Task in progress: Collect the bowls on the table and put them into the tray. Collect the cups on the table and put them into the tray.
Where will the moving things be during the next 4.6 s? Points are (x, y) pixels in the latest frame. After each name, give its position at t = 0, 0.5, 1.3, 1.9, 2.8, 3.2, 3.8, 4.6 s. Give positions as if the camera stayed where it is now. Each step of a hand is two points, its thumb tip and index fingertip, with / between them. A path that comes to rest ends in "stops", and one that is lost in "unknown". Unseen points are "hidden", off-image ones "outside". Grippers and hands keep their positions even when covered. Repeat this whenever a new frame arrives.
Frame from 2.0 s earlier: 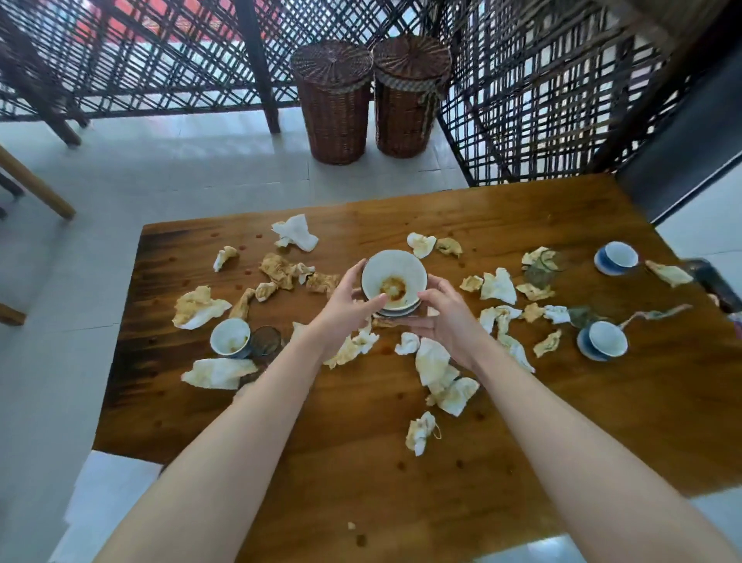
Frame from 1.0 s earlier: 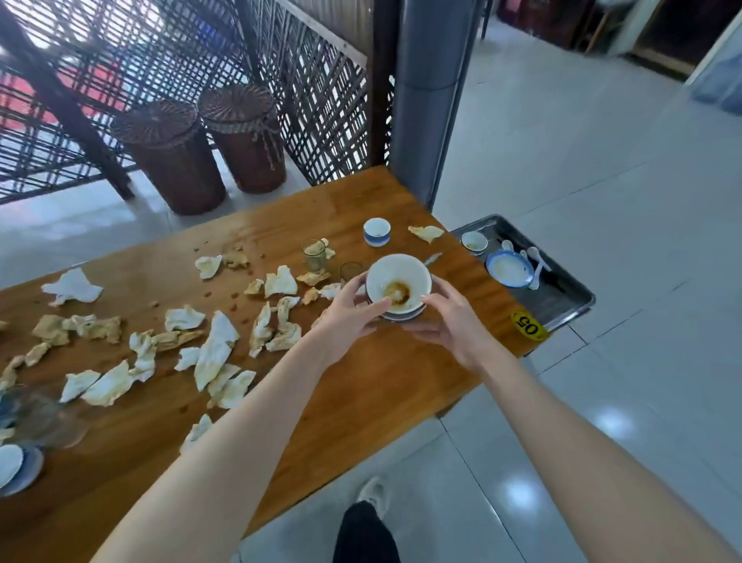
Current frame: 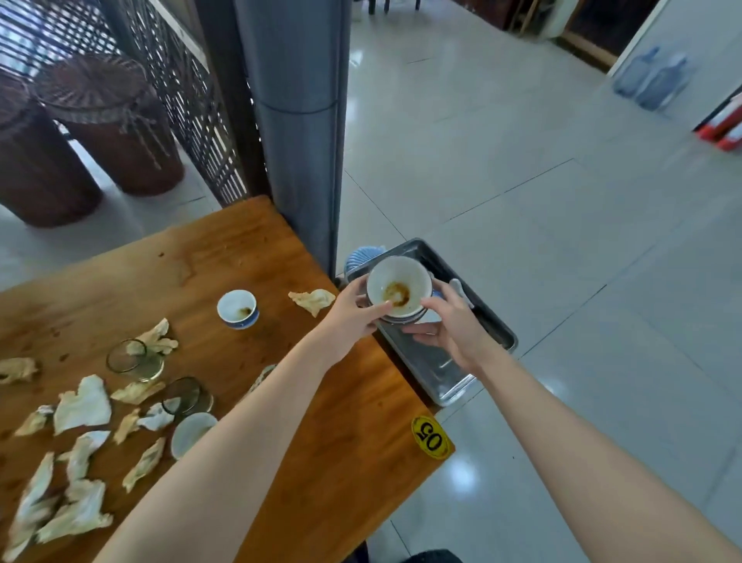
stack of white bowls: (399, 289) (364, 257) (429, 242) (420, 260) (419, 266) stops
left hand: (396, 302)/(378, 277) (363, 268)/(342, 249) (432, 251)/(411, 250) (426, 268)/(410, 266) (427, 271)/(407, 278) (420, 264)/(407, 258) (373, 300)/(352, 287) (233, 485)/(196, 465)
right hand: (419, 295)/(418, 278) (383, 261)/(377, 245) (441, 240)/(433, 232) (430, 259)/(422, 248) (432, 269)/(429, 262) (437, 251)/(431, 238) (408, 278)/(398, 254) (282, 371)/(266, 341)

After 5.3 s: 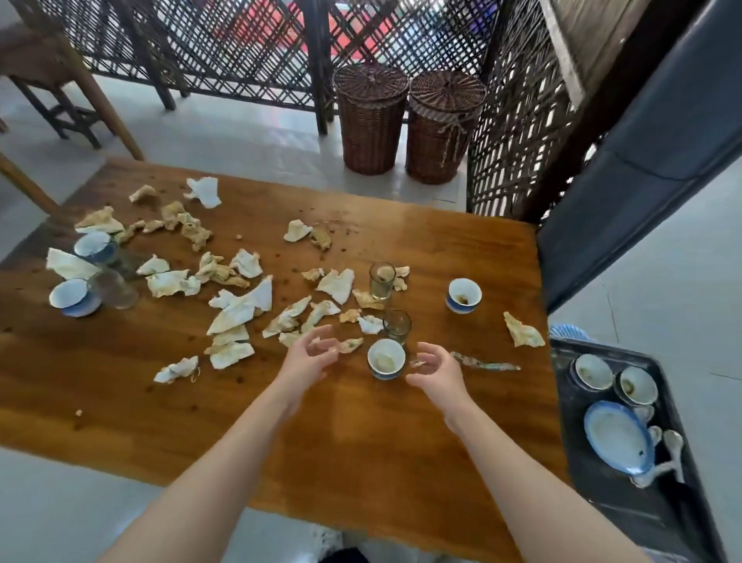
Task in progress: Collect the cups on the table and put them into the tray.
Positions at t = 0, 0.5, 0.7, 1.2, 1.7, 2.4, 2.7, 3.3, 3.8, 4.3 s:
blue and white teacup: (386, 359) (378, 356) (346, 347) (242, 317) (143, 279) (166, 271) (182, 279) (242, 347) (419, 468) (598, 523)
blue and white teacup: (74, 297) (74, 297) (74, 297) (74, 297) (74, 297) (79, 295) (68, 303) (124, 331) (304, 395) (480, 420)
left hand: (339, 347)/(334, 325) (300, 334)/(298, 317) (276, 332)/(273, 315) (168, 350)/(162, 331) (42, 317)/(37, 303) (93, 304)/(71, 280) (85, 312)/(61, 289) (146, 345)/(122, 313) (325, 421)/(307, 371) (505, 451)/(484, 400)
right hand: (405, 376)/(416, 344) (357, 374)/(390, 344) (326, 367)/(356, 334) (223, 340)/(253, 297) (125, 299)/(157, 265) (148, 288)/(181, 261) (161, 294)/(200, 269) (214, 362)/(260, 329) (384, 473)/(437, 447) (554, 523)/(612, 507)

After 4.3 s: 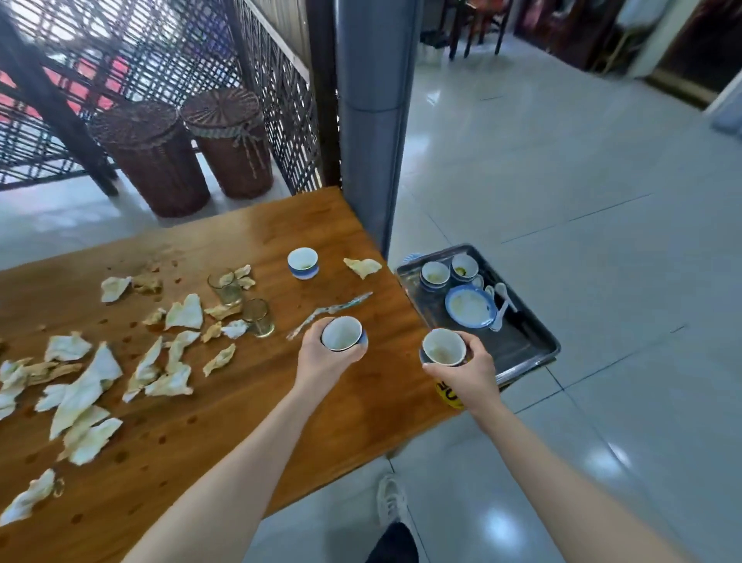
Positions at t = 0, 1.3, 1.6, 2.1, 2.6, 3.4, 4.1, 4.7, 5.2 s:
blue and white teacup: (443, 348) (508, 295) (499, 322) (484, 344) (478, 344) (478, 344) (478, 344) hidden hidden
blue and white teacup: (343, 335) (469, 306) (471, 331) (463, 351) (463, 348) (463, 348) (463, 348) hidden hidden
left hand: (369, 344)/(342, 321) (488, 311)/(457, 300) (487, 338)/(462, 324) (474, 358)/(451, 341) (475, 360)/(448, 337) (446, 278)/(423, 263) (298, 288)/(280, 271) (253, 267)/(244, 251) (226, 286)/(212, 271)
right hand: (421, 368)/(449, 334) (505, 302)/(510, 282) (497, 331)/(498, 309) (485, 352)/(484, 333) (487, 354)/(486, 330) (489, 252)/(478, 233) (357, 256)/(352, 233) (299, 277)/(307, 242) (285, 281)/(291, 249)

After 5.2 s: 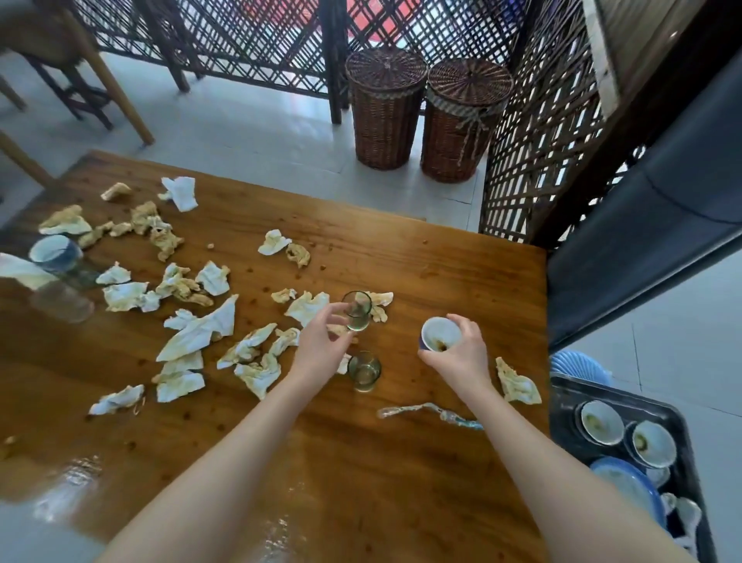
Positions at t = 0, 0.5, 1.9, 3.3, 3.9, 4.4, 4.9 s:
blue and white teacup: (439, 335) (360, 359) (91, 288) (125, 265) (141, 362) outside outside
blue and white teacup: (56, 253) (56, 253) (56, 253) (21, 221) (45, 279) (204, 454) (413, 467)
left hand: (352, 330)/(350, 303) (216, 420)/(204, 385) outside (51, 242)/(38, 208) (92, 309)/(94, 258) (245, 473)/(259, 400) (427, 485)/(433, 421)
right hand: (416, 350)/(446, 315) (333, 387)/(368, 329) (81, 307)/(122, 268) (120, 276)/(170, 259) (146, 362)/(215, 340) (293, 557)/(373, 554) outside

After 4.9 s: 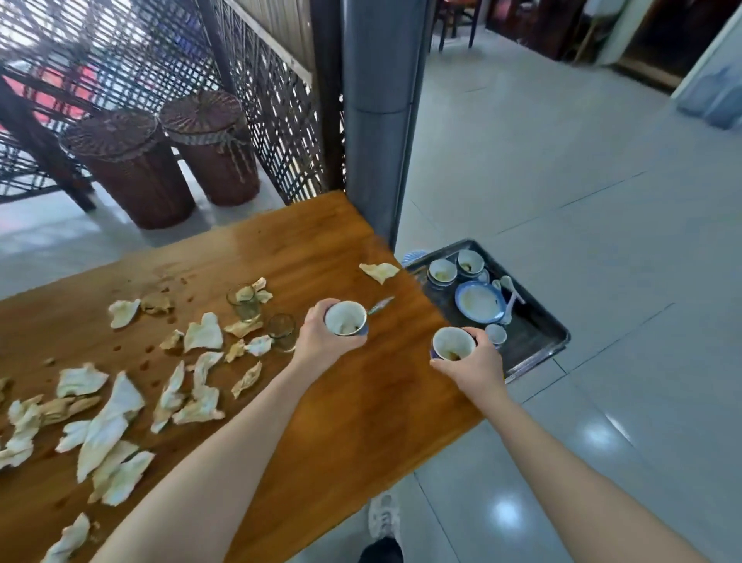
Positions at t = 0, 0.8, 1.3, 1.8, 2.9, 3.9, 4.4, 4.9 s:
blue and white teacup: (452, 346) (551, 255) (529, 276) (521, 331) (509, 357) (581, 320) hidden hidden
blue and white teacup: (347, 320) (462, 251) (490, 300) (500, 350) (495, 367) (503, 358) stops
left hand: (366, 338)/(343, 304) (478, 266)/(454, 243) (509, 309)/(478, 295) (518, 357)/(488, 342) (508, 377)/(479, 359) (443, 241)/(407, 229) (300, 314)/(258, 301) (208, 389)/(172, 380)
right hand: (427, 359)/(457, 329) (530, 272)/(548, 253) (521, 294)/(520, 272) (519, 343)/(515, 321) (518, 369)/(507, 344) (477, 225)/(465, 202) (369, 271)/(359, 241) (298, 329)/(289, 298)

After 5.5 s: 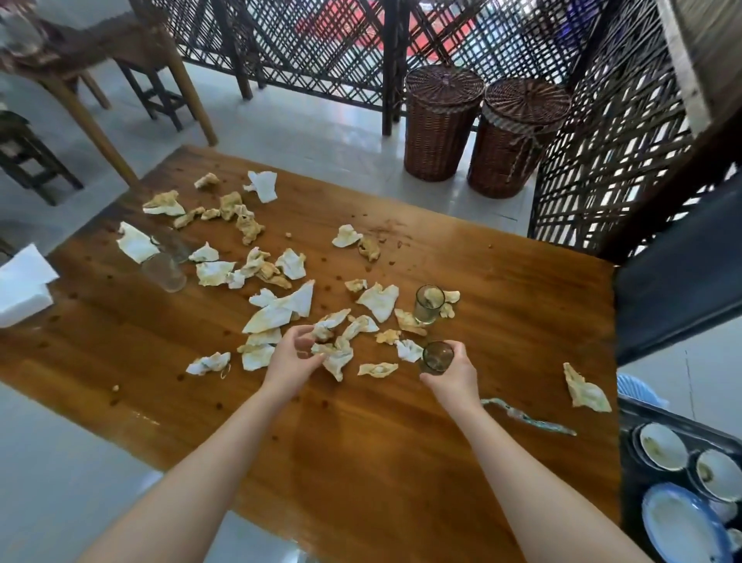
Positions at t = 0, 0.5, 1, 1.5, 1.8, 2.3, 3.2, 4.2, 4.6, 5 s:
small greenish drinking glass: (437, 358) (368, 309) (255, 271) (265, 274) (288, 282) (372, 340) outside outside outside outside
small clear drinking glass: (165, 273) (165, 273) (165, 273) (165, 269) (181, 264) (272, 280) (560, 527) outside outside outside
left hand: (327, 352)/(314, 327) (267, 324)/(259, 300) (151, 283)/(135, 264) (175, 276)/(159, 257) (191, 271)/(178, 252) (283, 298)/(275, 269) outside/(572, 510) outside outside outside
right hand: (418, 375)/(441, 344) (346, 321)/(371, 296) (236, 286)/(258, 260) (245, 286)/(268, 264) (266, 293)/(291, 271) (341, 347)/(376, 327) outside outside outside outside

